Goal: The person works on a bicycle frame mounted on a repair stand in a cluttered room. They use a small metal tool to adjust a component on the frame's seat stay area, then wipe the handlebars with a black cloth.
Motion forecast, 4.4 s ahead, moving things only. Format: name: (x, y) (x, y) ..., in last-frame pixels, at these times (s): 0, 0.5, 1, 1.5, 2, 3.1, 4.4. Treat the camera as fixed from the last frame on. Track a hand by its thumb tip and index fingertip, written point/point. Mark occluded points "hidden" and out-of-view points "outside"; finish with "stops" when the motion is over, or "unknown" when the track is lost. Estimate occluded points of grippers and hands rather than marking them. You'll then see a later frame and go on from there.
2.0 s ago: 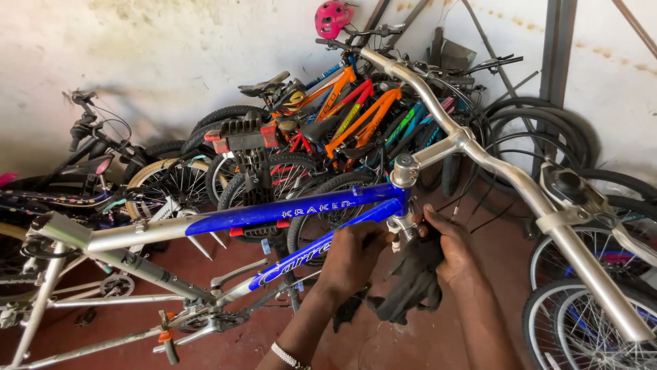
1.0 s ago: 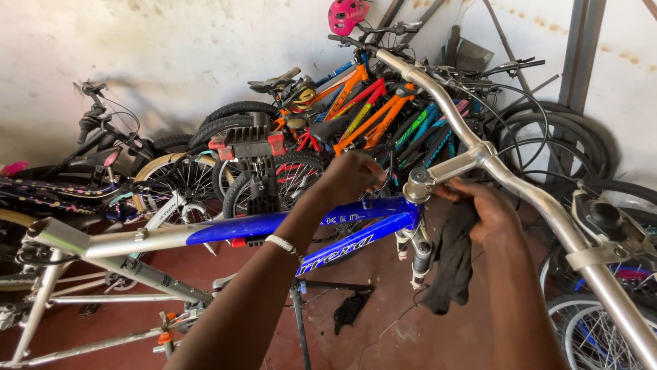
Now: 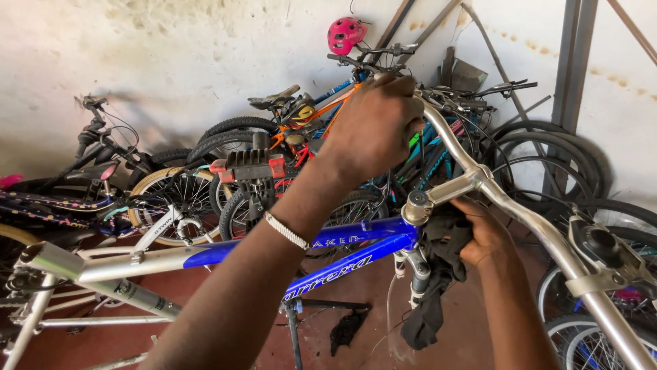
black cloth: (437, 269) (433, 284) (439, 286) (432, 275) (428, 286) (425, 283) (422, 287)
left hand: (421, 121)/(411, 125) (429, 101)/(419, 111) (318, 215)/(317, 218) (354, 220)/(353, 216) (355, 226)/(363, 217) (346, 232)/(363, 224) (339, 226)/(353, 216)
right hand: (451, 199)/(446, 201) (445, 192)/(436, 185) (445, 188)/(438, 189) (451, 181)/(458, 184) (428, 201)/(426, 202) (436, 190)/(435, 188) (436, 207)/(429, 213)

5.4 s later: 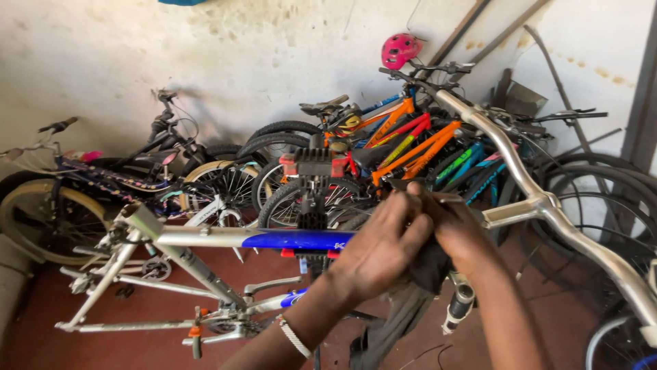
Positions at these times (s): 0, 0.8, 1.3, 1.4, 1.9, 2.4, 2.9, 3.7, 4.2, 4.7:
black cloth: (413, 293) (398, 283) (379, 284) (382, 281) (377, 280) (335, 282) (318, 297) (256, 290) (258, 292) (216, 290)
small metal hex key: hidden (419, 185) (426, 220) (418, 223) (368, 215) (367, 220) (333, 228) (279, 233) (286, 242) (241, 239)
brake cable with black housing: hidden (383, 177) (376, 184) (363, 187) (290, 191) (272, 185) (240, 173) (178, 208) (177, 211) (136, 211)
left hand: (430, 222)/(418, 222) (342, 195)/(354, 190) (392, 149)/(393, 116) (348, 117)/(357, 104) (193, 155)/(223, 170) (200, 197)/(216, 193) (160, 171)/(176, 166) (97, 213)/(117, 212) (82, 215)/(102, 215) (39, 220)/(64, 216)
right hand: (420, 195)/(406, 213) (430, 186)/(417, 190) (386, 211)/(371, 207) (381, 215)/(367, 213) (342, 221)/(338, 212) (339, 220)/(336, 211) (312, 224)/(311, 212) (255, 234)/(259, 219) (260, 239)/(259, 227) (227, 237)/(219, 231)

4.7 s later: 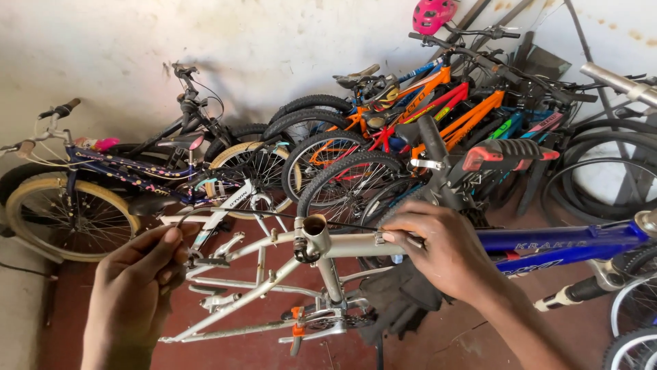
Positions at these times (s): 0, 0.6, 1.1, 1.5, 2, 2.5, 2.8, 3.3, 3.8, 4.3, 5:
black cloth: (400, 298) (419, 286) (415, 279) (419, 272) (417, 272) (376, 343) outside outside outside (309, 325) (325, 286)
small metal hex key: (416, 239) (406, 218) (400, 205) (398, 191) (403, 191) (402, 267) (364, 331) (344, 320) (317, 300) (450, 245) (269, 331)
brake cable with black housing: (282, 216) (277, 219) (274, 224) (274, 222) (275, 223) (251, 224) (252, 226) (236, 236) (235, 225) (233, 233) (210, 238)
left hand: (171, 234)/(189, 226) (162, 261)/(182, 239) (164, 263)/(182, 245) (165, 258)/(179, 244) (178, 263)/(192, 248) (191, 264)/(201, 249) (203, 280)/(211, 259) (219, 296)/(227, 279) (211, 278)/(223, 268) (197, 280)/(212, 279) (201, 286)/(203, 283)
right hand: (395, 238)/(385, 232) (389, 233)/(385, 233) (386, 235)/(382, 235) (380, 227)/(378, 227) (382, 225)/(379, 225) (355, 275)/(343, 286) (330, 340)/(324, 352) (308, 318)/(299, 326) (284, 283)/(271, 300) (408, 233)/(413, 232) (256, 299)/(254, 284)

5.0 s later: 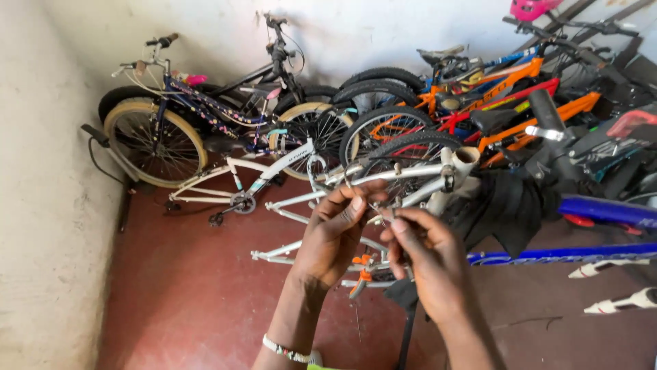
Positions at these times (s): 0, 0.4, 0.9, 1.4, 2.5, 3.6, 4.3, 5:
small metal hex key: (402, 257) (371, 273) (351, 272) (350, 270) (351, 273) hidden hidden (368, 273)
brake cable with black housing: (378, 159) (378, 159) (393, 161) (390, 156) (386, 148) (387, 148) (387, 148) (389, 157)
left hand: (359, 201)/(364, 198) (360, 194)/(362, 188) (377, 203)/(376, 196) (372, 205)/(373, 199) (372, 201)/(368, 200) (377, 196)/(371, 193) (382, 197)/(375, 194) (375, 199)/(374, 194)
right hand: (399, 225)/(388, 215) (377, 247)/(365, 239) (412, 209)/(384, 231) (394, 224)/(382, 233) (391, 221)/(392, 210) (395, 219)/(393, 208) (395, 220)/(398, 207) (408, 218)/(397, 217)

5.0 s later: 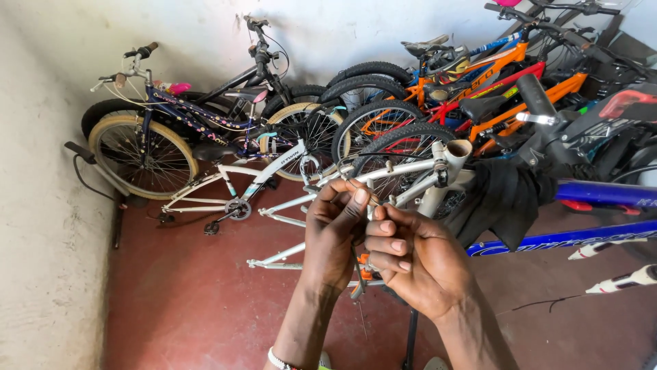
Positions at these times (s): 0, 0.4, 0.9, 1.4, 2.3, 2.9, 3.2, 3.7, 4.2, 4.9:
small metal hex key: (358, 272) (355, 276) (354, 278) (352, 274) (351, 270) (350, 276) (345, 279) (336, 285) (329, 290) (319, 261)
brake cable with black housing: (372, 153) (370, 155) (369, 155) (368, 155) (368, 153) (367, 154) (366, 155) (370, 154) (359, 156) (340, 164)
left hand: (360, 196)/(360, 191) (369, 201)/(367, 198) (373, 197)/(367, 196) (377, 201)/(370, 196) (364, 196)/(359, 196) (371, 190)/(364, 197) (374, 189)/(367, 193) (365, 197)/(363, 189) (341, 203)/(339, 197) (334, 181)/(334, 170)
right hand: (396, 214)/(384, 213) (401, 208)/(387, 205) (377, 208)/(379, 194) (393, 212)/(384, 220) (385, 221)/(393, 200) (379, 203)/(376, 199) (386, 192)/(382, 208) (385, 218)/(379, 212) (393, 201)/(381, 222) (357, 153)/(351, 161)

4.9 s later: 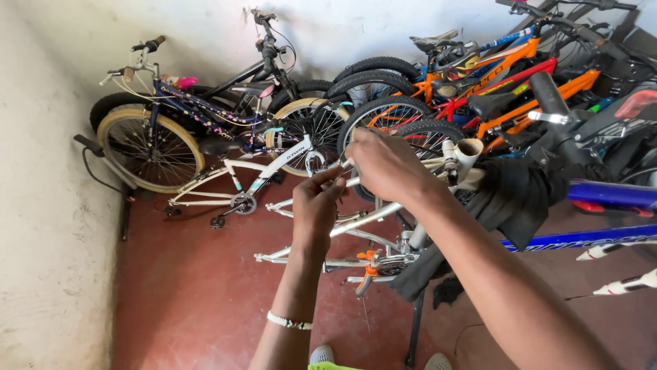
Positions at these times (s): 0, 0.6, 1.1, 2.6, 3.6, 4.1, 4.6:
small metal hex key: (324, 262) (316, 239) (316, 236) (324, 249) (325, 242) hidden hidden
brake cable with black housing: (347, 164) (352, 168) (354, 165) (360, 164) stops
left hand: (341, 182)/(340, 171) (352, 192)/(344, 165) (351, 190)/(355, 159) (358, 192)/(360, 186) (361, 178)/(367, 192) (360, 175)/(359, 177) (356, 176)/(360, 178)
right hand: (364, 154)/(357, 162) (378, 162)/(358, 158) (381, 166)/(361, 155) (381, 148)/(376, 149) (380, 147)/(371, 147) (378, 146)/(368, 147) (375, 148)/(380, 156)

